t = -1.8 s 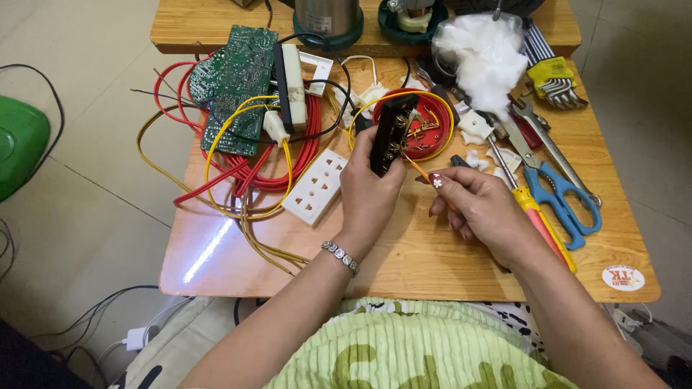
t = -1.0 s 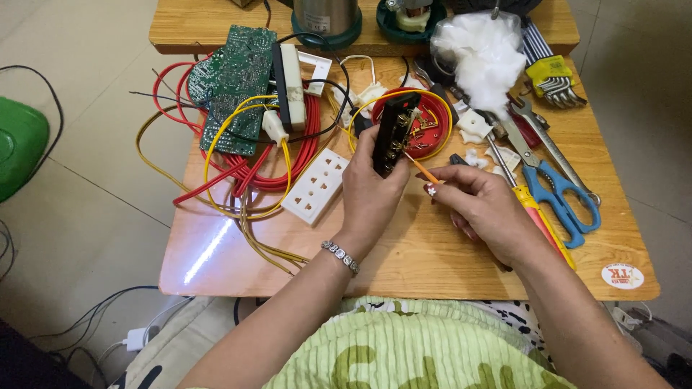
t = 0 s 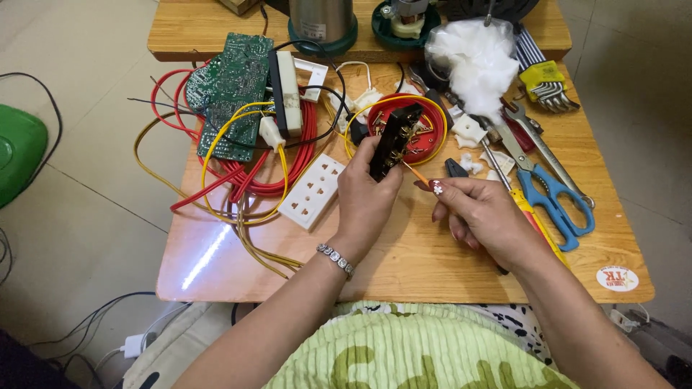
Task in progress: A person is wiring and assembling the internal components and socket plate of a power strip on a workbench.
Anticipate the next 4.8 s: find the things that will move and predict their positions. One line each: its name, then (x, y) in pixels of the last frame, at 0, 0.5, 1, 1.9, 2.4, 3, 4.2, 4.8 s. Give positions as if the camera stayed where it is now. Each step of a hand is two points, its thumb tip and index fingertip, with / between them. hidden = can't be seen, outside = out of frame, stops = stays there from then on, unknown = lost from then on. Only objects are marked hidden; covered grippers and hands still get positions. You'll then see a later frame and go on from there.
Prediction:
black socket plate with brass contacts: (395, 140) (389, 139) (392, 140) (397, 141) (397, 141) (396, 140) (380, 133) (391, 139)
right hand: (440, 189)/(430, 187) (438, 182)/(421, 175) (430, 190)/(423, 179) (435, 184)/(423, 181) (432, 186)/(419, 184) (431, 185)/(415, 185) (416, 186)/(402, 172) (416, 191)/(410, 177)

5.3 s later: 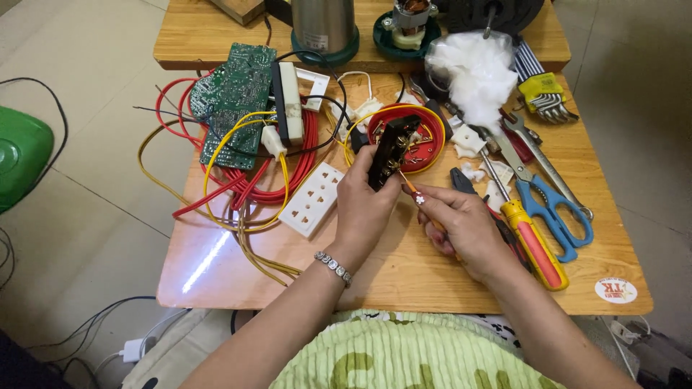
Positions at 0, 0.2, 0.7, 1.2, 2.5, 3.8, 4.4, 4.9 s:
black socket plate with brass contacts: (393, 151) (391, 150) (390, 150) (388, 147) (395, 157) (379, 130) (370, 125) (378, 128)
small orange screwdriver: (425, 205) (424, 205) (426, 207) (426, 210) hidden (404, 204) (432, 190) (414, 194)
left hand: (390, 179)/(391, 156) (390, 178)/(389, 154) (390, 177)/(391, 152) (391, 176)/(389, 152) (380, 152)/(372, 121) (363, 153)/(361, 139) (359, 153)/(350, 127) (362, 155)/(363, 137)
right hand: (420, 198)/(411, 186) (416, 198)/(410, 188) (417, 196)/(408, 187) (417, 198)/(409, 190) (387, 172)/(389, 164) (397, 193)/(418, 193) (414, 215)/(440, 175) (421, 199)/(404, 209)

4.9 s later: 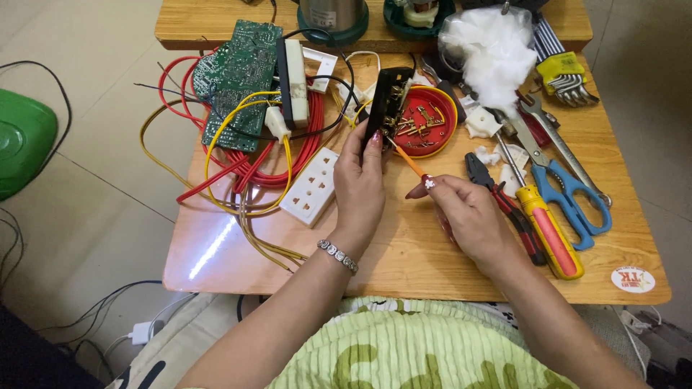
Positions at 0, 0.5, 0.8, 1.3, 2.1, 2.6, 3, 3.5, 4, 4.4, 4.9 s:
black socket plate with brass contacts: (388, 109) (394, 111) (400, 113) stops
small orange screwdriver: (425, 178) (430, 176) (436, 177) (433, 178) (435, 178) (438, 178) (441, 183) (441, 178) (439, 180) stops
left hand: (371, 137)/(372, 119) (378, 138)/(379, 118) (384, 140)/(386, 118) (384, 141)/(388, 121) (389, 144)/(392, 125) (392, 145)/(391, 127) (391, 142)/(390, 124) stops
right hand: (432, 183)/(414, 194) (435, 179)/(414, 193) (442, 178)/(418, 192) (438, 184)/(425, 187) (448, 181)/(439, 202) (439, 190)/(435, 171) (435, 193)/(437, 168) (440, 196)/(439, 170) (436, 197)/(437, 172) (430, 202)/(431, 171) (430, 199)/(433, 172)

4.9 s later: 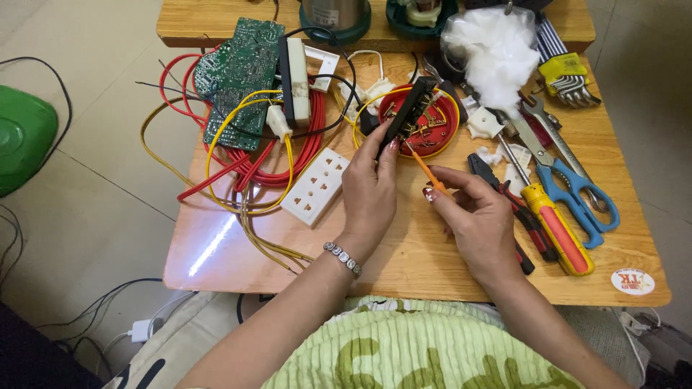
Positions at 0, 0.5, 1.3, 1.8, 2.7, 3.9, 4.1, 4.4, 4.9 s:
black socket plate with brass contacts: (405, 116) (408, 116) (397, 124) (393, 115) (447, 121) (449, 138) (440, 141) stops
small orange screwdriver: (438, 183) (439, 182) (429, 181) (462, 178) hidden hidden hidden hidden hidden
left hand: (389, 144)/(391, 120) (389, 144)/(393, 120) (360, 135)/(369, 109) (365, 136)/(365, 107) (413, 154)/(434, 132) (425, 159)/(423, 146) (424, 158)/(432, 147) (423, 157)/(429, 141) (425, 158)/(423, 148)
right hand: (431, 198)/(435, 172) (433, 189)/(434, 165) (430, 192)/(441, 166) (448, 190)/(472, 150) (419, 158)/(433, 122) (497, 130)/(436, 142) (487, 127)/(431, 147) (477, 128)/(430, 147) (479, 128)/(429, 148)

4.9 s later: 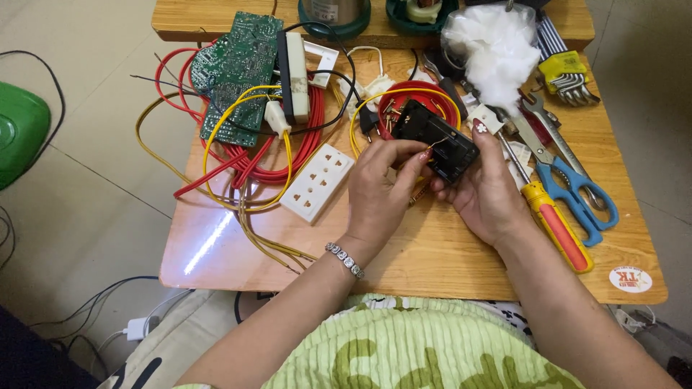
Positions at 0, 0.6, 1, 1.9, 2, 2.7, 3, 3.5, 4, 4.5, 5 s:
black socket plate with brass contacts: (436, 140) (430, 142) (425, 138) (427, 131) (424, 133) (409, 132) (417, 137) (415, 140) (420, 139) stops
left hand: (426, 155)/(424, 145) (420, 152)/(420, 145) (418, 151)/(419, 144) (393, 136)/(406, 130) (394, 135)/(397, 131) (402, 144)/(389, 127) (412, 147)/(397, 130) (414, 145)/(401, 129) (418, 151)/(408, 127) stops
right hand: (480, 125)/(430, 146) (465, 132)/(425, 149) (436, 154)/(435, 122) (400, 168)/(447, 123) (402, 168)/(445, 124) (435, 157)/(444, 141) (439, 156)/(439, 149) (426, 163)/(429, 158) (445, 156)/(442, 157) (444, 152)/(443, 154) (448, 151)/(447, 152)

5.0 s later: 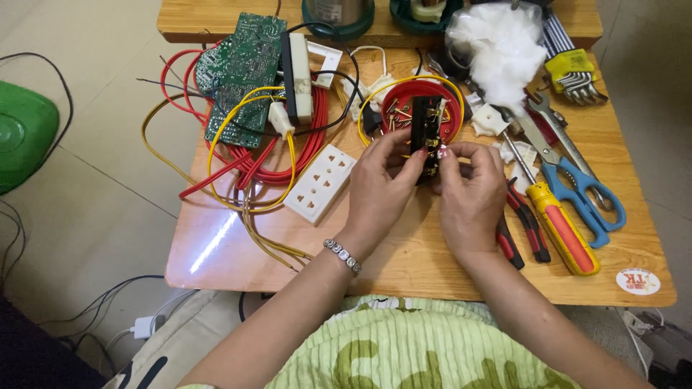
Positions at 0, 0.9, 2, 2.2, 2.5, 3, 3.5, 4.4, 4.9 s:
left hand: (423, 151)/(415, 129) (415, 149)/(408, 131) (422, 156)/(416, 129) (421, 157)/(413, 128) (430, 163)/(413, 131) (431, 166)/(430, 146) (430, 165)/(428, 150) (429, 163)/(431, 150) (428, 166)/(427, 158)
right hand: (452, 151)/(451, 152) (437, 160)/(440, 163) (438, 159)/(440, 161) (440, 159)/(442, 160) (447, 156)/(449, 158) (448, 150)/(451, 153) (446, 151)/(451, 155) (451, 152)/(454, 155) (447, 154)/(449, 158)

